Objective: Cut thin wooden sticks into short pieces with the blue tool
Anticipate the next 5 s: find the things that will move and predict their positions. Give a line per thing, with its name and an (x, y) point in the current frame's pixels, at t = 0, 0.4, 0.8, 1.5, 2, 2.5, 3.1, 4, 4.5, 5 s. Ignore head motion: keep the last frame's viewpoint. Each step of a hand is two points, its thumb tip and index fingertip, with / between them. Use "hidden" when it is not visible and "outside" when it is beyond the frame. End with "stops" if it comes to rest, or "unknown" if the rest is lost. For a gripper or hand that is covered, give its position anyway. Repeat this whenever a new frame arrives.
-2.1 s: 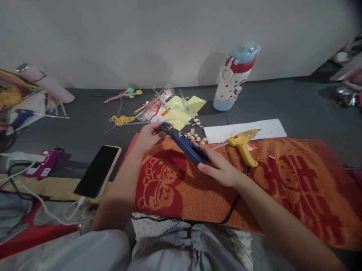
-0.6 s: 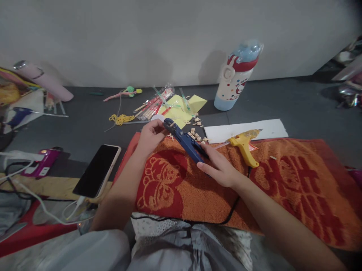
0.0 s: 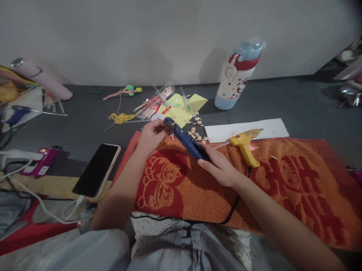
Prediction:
blue cutting pliers: (186, 139) (186, 139) (186, 139) (186, 139) (192, 132) (188, 134) (188, 134) (187, 135) (191, 134) (185, 141)
left hand: (173, 130)/(168, 130) (175, 129)/(169, 131) (173, 130)/(169, 133) (174, 128)/(171, 133) (179, 134)/(173, 139) (204, 153)/(201, 141) (203, 150)/(199, 143) (202, 149)/(197, 142) (188, 135)/(187, 138) (168, 129)/(171, 132)
right hand: (197, 161)/(193, 143) (197, 160)/(193, 143) (197, 159)/(193, 143) (198, 157)/(193, 144) (202, 152)/(198, 142) (200, 156)/(193, 142) (198, 154)/(191, 144) (198, 153)/(191, 146) (200, 151)/(193, 146) (196, 157)/(190, 148)

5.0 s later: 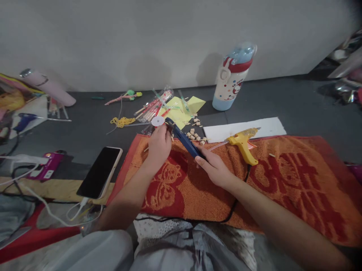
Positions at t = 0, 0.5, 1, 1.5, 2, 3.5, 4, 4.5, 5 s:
left hand: (168, 131)/(170, 133) (165, 134)/(164, 140) stops
right hand: (195, 157)/(190, 148) (194, 158)/(193, 163) (194, 158)/(191, 161) (193, 161)/(189, 148) (194, 160)/(190, 149) (197, 155)/(196, 163) (195, 159)/(190, 149) (195, 157)/(190, 154) (196, 158)/(192, 159)

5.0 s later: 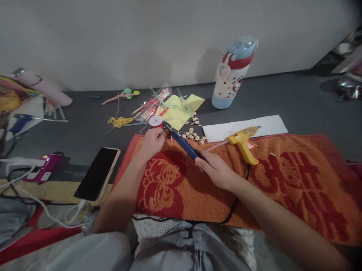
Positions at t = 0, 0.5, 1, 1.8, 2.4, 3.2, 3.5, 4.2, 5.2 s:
blue cutting pliers: (184, 145) (192, 139) (196, 136) (196, 137) (187, 145) stops
short thin wooden stick: (165, 129) hidden hidden (167, 126) (166, 124) (165, 127) (167, 129) (174, 134) (172, 137)
left hand: (169, 130)/(164, 141) (168, 128)/(170, 136) (171, 131)/(171, 136) (168, 129)/(169, 134) (165, 127)/(167, 134) (165, 132)/(167, 136) (161, 125)/(163, 131) (168, 138)/(175, 128) (166, 139)/(171, 129)
right hand: (194, 159)/(191, 159) (201, 146)/(200, 159) (210, 137)/(195, 149) (208, 140)/(195, 152) (195, 158)/(192, 164) (191, 164)/(185, 154) (194, 157)/(190, 161) (192, 162)/(194, 146) (189, 166)/(193, 147)

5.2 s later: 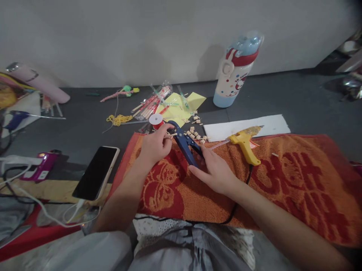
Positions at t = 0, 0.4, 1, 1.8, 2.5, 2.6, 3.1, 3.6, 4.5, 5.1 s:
blue cutting pliers: (186, 145) (185, 144) (187, 144) (190, 142) (186, 144) (187, 143) (187, 144) (187, 144) (190, 139) (186, 135)
short thin wooden stick: (172, 135) (171, 135) (171, 133) (166, 122) hidden hidden hidden hidden hidden hidden
left hand: (166, 138)/(172, 128) (166, 138)/(172, 133) (165, 137)/(171, 124) (162, 127)/(166, 130) (166, 134)/(169, 137) (167, 134)/(170, 138) (168, 135)/(169, 140) (169, 135)/(169, 140) (168, 131)/(168, 128) (201, 153)/(197, 140)
right hand: (189, 166)/(194, 146) (188, 166)/(196, 145) (189, 165)/(198, 145) (196, 158)/(193, 147) (194, 162)/(190, 146) (195, 161)/(191, 145) (196, 161)/(190, 146) (196, 161)/(188, 146) (197, 155)/(192, 144) (197, 159)/(189, 141)

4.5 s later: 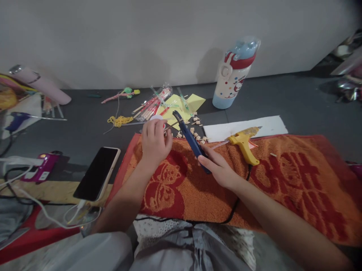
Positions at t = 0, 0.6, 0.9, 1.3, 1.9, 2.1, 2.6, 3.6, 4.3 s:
blue cutting pliers: (190, 139) (187, 135) (185, 135) (185, 136) (188, 136) (192, 135) (186, 142) stops
left hand: (169, 132)/(169, 129) (201, 153)/(197, 140) (200, 152)/(194, 141) (200, 151)/(193, 142) (199, 147)/(194, 142) (185, 139)/(184, 138) (170, 131)/(167, 121) (171, 135)/(169, 123) (174, 133)/(170, 132)
right hand: (197, 155)/(192, 145) (197, 159)/(190, 141) (197, 159)/(189, 142) (196, 158)/(186, 145) (197, 153)/(188, 144) (198, 153)/(193, 142) (194, 164)/(193, 143) (192, 170)/(191, 149) (192, 168)/(193, 144)

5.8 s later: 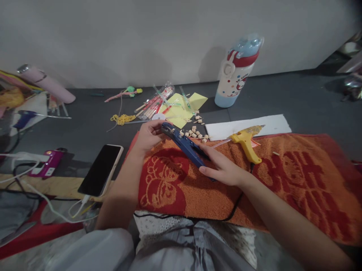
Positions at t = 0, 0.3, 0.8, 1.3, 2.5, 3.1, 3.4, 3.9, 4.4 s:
right hand: (197, 169)/(192, 147) (197, 168)/(191, 149) (197, 181)/(189, 146) (199, 173)/(189, 146) (191, 173)/(194, 143) (192, 173)/(195, 145) (192, 173)/(194, 143) (197, 168)/(193, 144) (198, 167)/(192, 149)

